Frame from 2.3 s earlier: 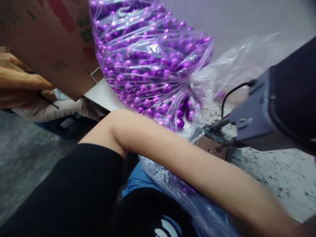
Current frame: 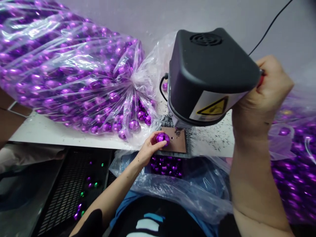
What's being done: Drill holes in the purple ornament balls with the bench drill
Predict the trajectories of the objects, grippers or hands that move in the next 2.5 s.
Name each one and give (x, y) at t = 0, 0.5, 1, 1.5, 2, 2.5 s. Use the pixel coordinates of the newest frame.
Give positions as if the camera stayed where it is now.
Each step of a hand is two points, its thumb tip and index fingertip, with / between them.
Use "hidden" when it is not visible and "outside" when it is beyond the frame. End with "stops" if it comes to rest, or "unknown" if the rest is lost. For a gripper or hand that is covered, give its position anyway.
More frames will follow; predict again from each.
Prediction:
purple ornament ball: (163, 139) (168, 140) (161, 135) (171, 135) (174, 135) (175, 136)
left hand: (167, 142)/(165, 133) (173, 145)/(168, 134) (164, 135)/(162, 128) (176, 139)/(172, 130) (180, 138)/(175, 132) (180, 140)/(175, 129)
right hand: (249, 59)/(239, 83) (251, 59)/(243, 82) (253, 56)/(245, 82) (254, 54)/(246, 81) (245, 61)/(248, 82) (236, 62)/(246, 84)

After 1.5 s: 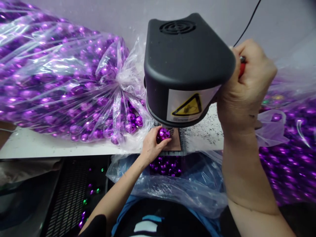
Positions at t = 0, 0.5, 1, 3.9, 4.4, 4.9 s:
purple ornament ball: (164, 135) (167, 134) (168, 135) (170, 164) hidden hidden
purple ornament ball: (139, 121) (139, 121) (139, 121) (139, 121) (139, 119) (156, 136)
left hand: (169, 138)/(164, 129) (173, 137)/(168, 131) (173, 139)/(168, 128) (175, 172)/(173, 153) (139, 124)/(143, 116) (158, 134)/(159, 133)
right hand: (229, 41)/(227, 73) (221, 51)/(229, 73) (212, 53)/(227, 75) unknown

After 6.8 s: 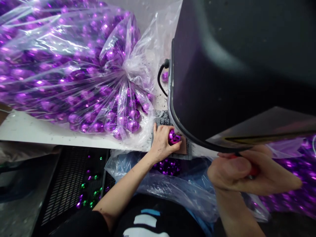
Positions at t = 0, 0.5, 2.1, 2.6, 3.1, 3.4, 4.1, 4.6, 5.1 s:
red-handled drill feed lever: (247, 167) (236, 163) hidden hidden hidden hidden hidden hidden (266, 164)
purple ornament ball: hidden hidden (137, 131) (143, 128) (162, 143) (165, 134) (174, 137) stops
left hand: (181, 142)/(178, 131) (180, 142)/(177, 131) (134, 132)/(135, 125) (145, 133)/(140, 125) (166, 148)/(163, 135) (169, 138)/(166, 129) (180, 143)/(176, 129) (179, 141)/(176, 132) (179, 141)/(178, 131)
right hand: (233, 152)/(229, 156) (223, 152)/(221, 151) unknown

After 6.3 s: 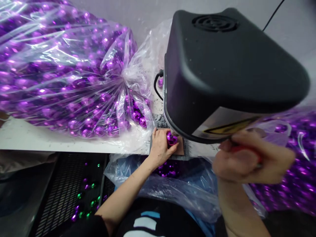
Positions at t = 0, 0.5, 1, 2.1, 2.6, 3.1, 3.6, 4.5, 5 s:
red-handled drill feed lever: hidden hidden hidden hidden (284, 79) hidden hidden (237, 158) (229, 158)
purple ornament ball: (172, 138) (182, 165) hidden hidden hidden hidden hidden hidden hidden
purple ornament ball: (143, 122) (143, 122) (144, 121) (161, 139) (171, 138) stops
left hand: (176, 142)/(173, 134) (184, 174)/(187, 158) (149, 122)/(146, 117) (167, 145)/(162, 132) (172, 144)/(171, 132) (174, 144)/(174, 132) (177, 143)/(173, 130) (176, 143)/(175, 133) (177, 143)/(175, 133)

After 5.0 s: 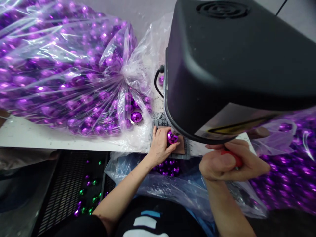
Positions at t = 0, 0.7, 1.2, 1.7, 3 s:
red-handled drill feed lever: (233, 159) (313, 96) hidden hidden hidden
purple ornament ball: (172, 138) (172, 138) (175, 179) hidden hidden
purple ornament ball: (136, 117) (136, 117) (136, 117) hidden (172, 137)
left hand: (177, 142)/(176, 132) (178, 143)/(172, 131) (175, 167)/(172, 150) unknown
right hand: (226, 154)/(220, 144) (312, 89)/(259, 99) (296, 47)/(260, 81) (286, 48)/(260, 80) (302, 49)/(261, 77)

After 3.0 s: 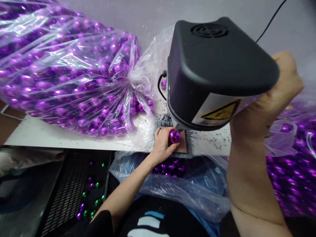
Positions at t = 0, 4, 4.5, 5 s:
purple ornament ball: hidden (139, 111) (139, 114) (145, 140)
left hand: (178, 143)/(176, 129) (127, 126)/(130, 126) (142, 117)/(141, 109) (136, 131)/(149, 131)

